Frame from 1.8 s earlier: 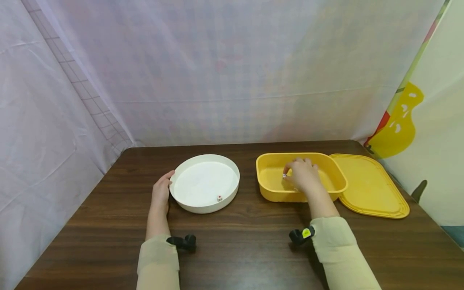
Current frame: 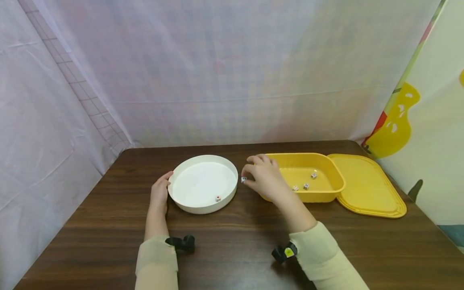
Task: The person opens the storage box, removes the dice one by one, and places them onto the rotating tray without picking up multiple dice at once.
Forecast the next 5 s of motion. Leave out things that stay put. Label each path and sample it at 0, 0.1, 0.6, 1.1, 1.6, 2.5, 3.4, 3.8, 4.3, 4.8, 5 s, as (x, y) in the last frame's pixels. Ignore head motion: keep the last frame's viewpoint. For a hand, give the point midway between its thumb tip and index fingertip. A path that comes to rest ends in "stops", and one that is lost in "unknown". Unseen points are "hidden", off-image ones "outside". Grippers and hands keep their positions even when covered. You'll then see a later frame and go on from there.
small white die: (244, 179) (242, 180) (231, 185) (226, 188) (226, 191) stops
right hand: (249, 179) (248, 180) (238, 185) (234, 188) (233, 190) (240, 181) (256, 175) (268, 172) (278, 169) (292, 169) (294, 171)

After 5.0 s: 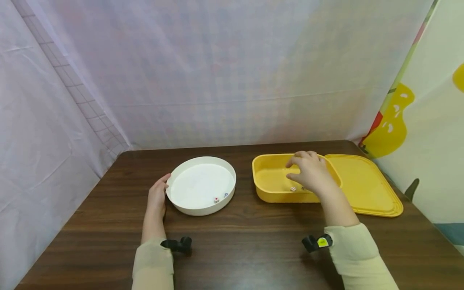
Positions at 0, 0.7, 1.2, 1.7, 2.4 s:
right hand: (292, 171) (294, 183) (296, 185) stops

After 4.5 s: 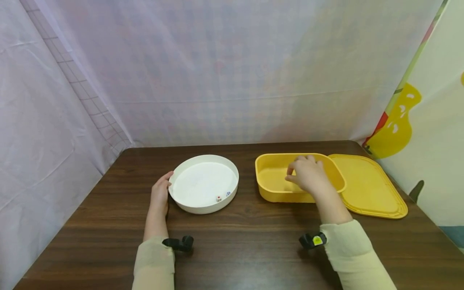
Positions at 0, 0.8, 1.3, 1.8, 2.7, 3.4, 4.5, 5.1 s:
small white die: (287, 176) (270, 178) (261, 180) (254, 183) (242, 186) (233, 187) hidden (230, 192)
right hand: (292, 177) (275, 179) (266, 179) (260, 182) (248, 186) (238, 188) (228, 188) (236, 184)

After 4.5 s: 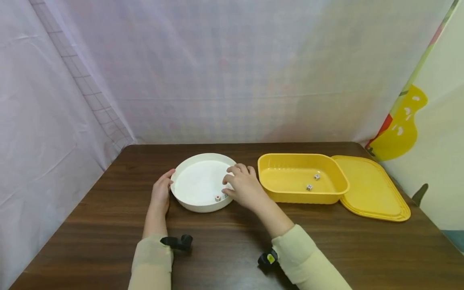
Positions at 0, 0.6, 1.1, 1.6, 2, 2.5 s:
right hand: (230, 187) (238, 183) (252, 180) (267, 177) (284, 171) (298, 168)

